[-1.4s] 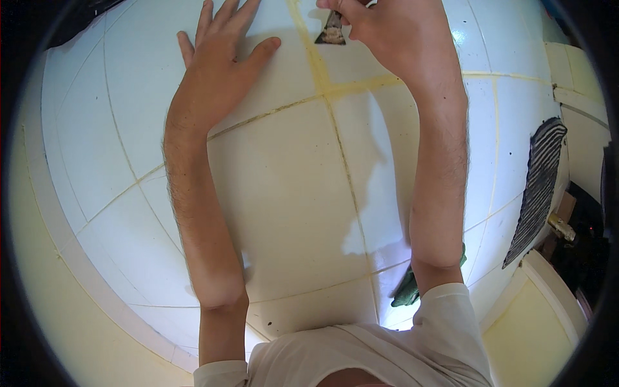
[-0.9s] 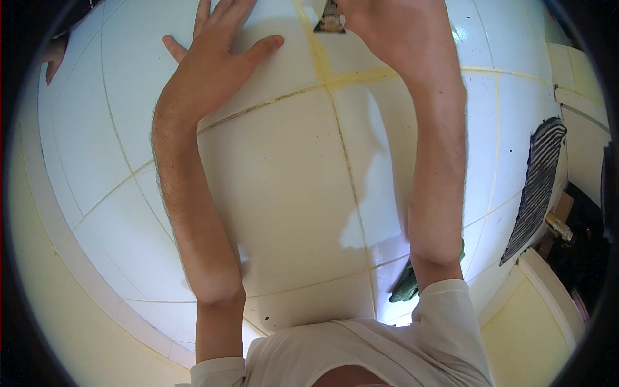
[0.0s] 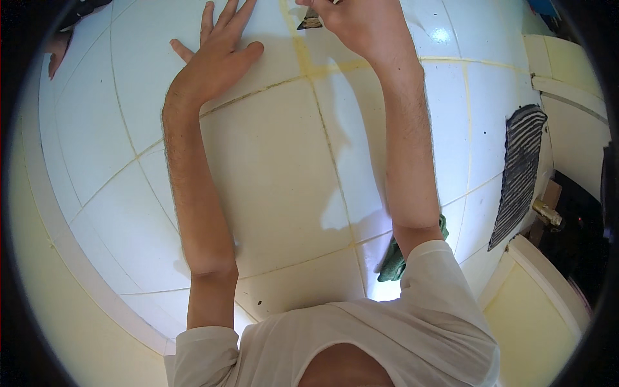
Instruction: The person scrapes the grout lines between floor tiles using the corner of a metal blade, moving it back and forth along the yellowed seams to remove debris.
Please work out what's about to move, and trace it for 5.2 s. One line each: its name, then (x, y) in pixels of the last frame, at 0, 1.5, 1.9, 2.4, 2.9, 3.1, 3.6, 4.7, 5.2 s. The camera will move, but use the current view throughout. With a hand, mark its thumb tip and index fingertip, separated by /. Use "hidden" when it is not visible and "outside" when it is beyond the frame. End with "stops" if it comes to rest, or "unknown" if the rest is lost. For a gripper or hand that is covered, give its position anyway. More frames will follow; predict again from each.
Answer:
small metal scraper blade: (312, 14) (321, 16) (320, 26) (328, 28) (325, 34) (322, 32) (327, 33) (316, 8) (331, 4)
left hand: (263, 57)/outside (258, 56)/(247, 1) (263, 56)/outside (263, 51)/outside (265, 53)/(245, 0) (264, 55)/(244, 3) (260, 53)/(242, 0) (251, 51)/(247, 2) unknown
right hand: outside (338, 25)/(327, 19) (330, 25)/(323, 19) (339, 25)/(337, 21) (338, 27)/(328, 19) (335, 30)/(324, 21) (336, 29)/(322, 20) outside outside

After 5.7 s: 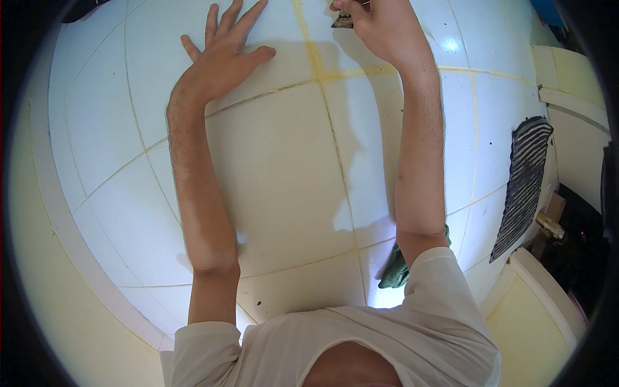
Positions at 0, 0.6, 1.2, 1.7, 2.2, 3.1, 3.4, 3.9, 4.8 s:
small metal scraper blade: (344, 15) (332, 28) (332, 29) (332, 36) (330, 27) (334, 49) (331, 42) (330, 33) (330, 32)
left hand: (267, 54)/(264, 5) (272, 59)/(258, 8) (276, 56)/(249, 6) unknown
right hand: (347, 1)/outside (335, 12)/outside (334, 16)/outside (333, 16)/outside (332, 15)/outside (332, 32)/(315, 4) (324, 27)/outside (326, 19)/outside (323, 13)/outside

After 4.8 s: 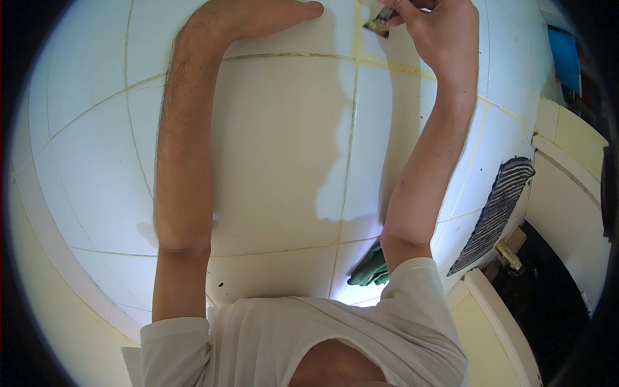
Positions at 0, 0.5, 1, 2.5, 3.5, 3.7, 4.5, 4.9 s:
small metal scraper blade: (383, 16) (386, 9) (389, 9) (381, 26) (394, 8) (379, 29) (388, 6) (387, 9)
right hand: outside outside outside (378, 8)/outside outside (376, 19)/outside outside outside

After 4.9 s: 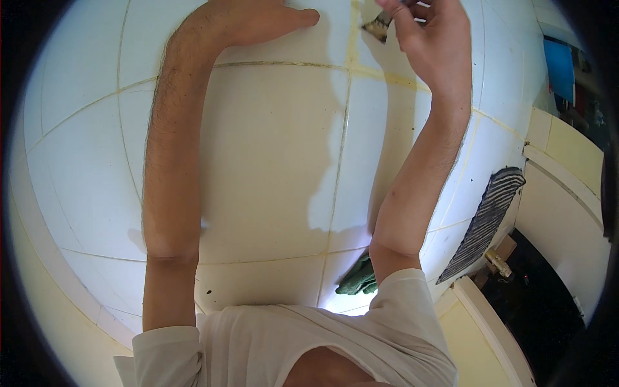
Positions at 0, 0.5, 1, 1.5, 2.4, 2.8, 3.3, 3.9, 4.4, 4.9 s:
small metal scraper blade: (383, 18) (376, 24) (378, 23) (373, 27) (375, 28) (373, 32) (377, 24) (384, 20) (374, 27) (374, 37)
right hand: (388, 2)/outside (377, 5)/outside (378, 7)/outside (372, 10)/outside (381, 7)/outside (380, 9)/outside (380, 7)/outside (380, 1)/outside (375, 6)/outside (373, 17)/outside

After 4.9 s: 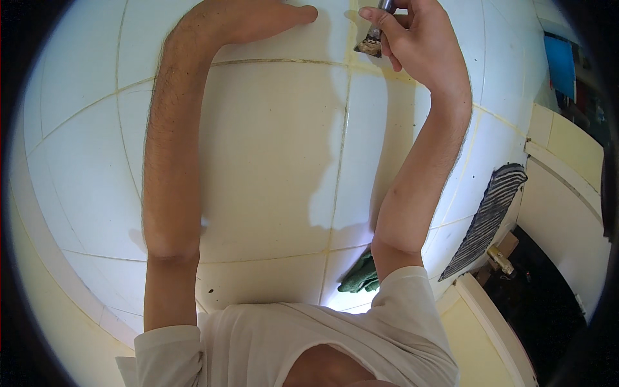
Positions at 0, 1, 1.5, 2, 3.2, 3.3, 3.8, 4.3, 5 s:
small metal scraper blade: (374, 33) (376, 30) (370, 36) (373, 40) (362, 39) (342, 42) (309, 35) (318, 35) (317, 35)
right hand: (373, 13)/outside (381, 9)/outside (375, 9)/outside (374, 14)/outside (356, 14)/outside (337, 16)/(351, 2) (305, 9)/outside (304, 15)/outside (301, 15)/outside

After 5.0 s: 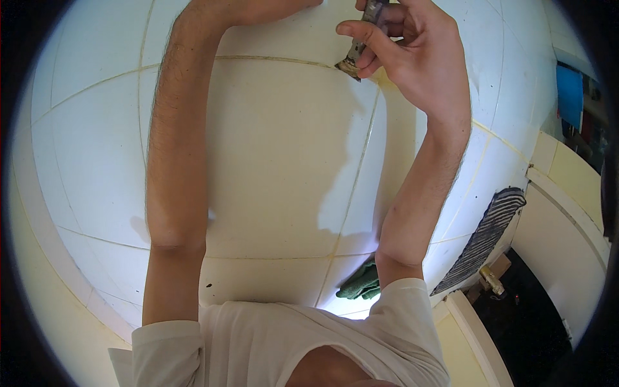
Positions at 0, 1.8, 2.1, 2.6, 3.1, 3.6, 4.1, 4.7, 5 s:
small metal scraper blade: (358, 47) (349, 59) (361, 45) (373, 69) (370, 83) (363, 80) stops
right hand: (346, 25)/(357, 10) (341, 37)/(356, 25) (376, 48)/(401, 48) (384, 79)/(368, 63) (387, 95)/(360, 74) (377, 87)/(352, 69) (373, 86)/(350, 68) (375, 88)/(350, 71) (372, 91)/(348, 73)

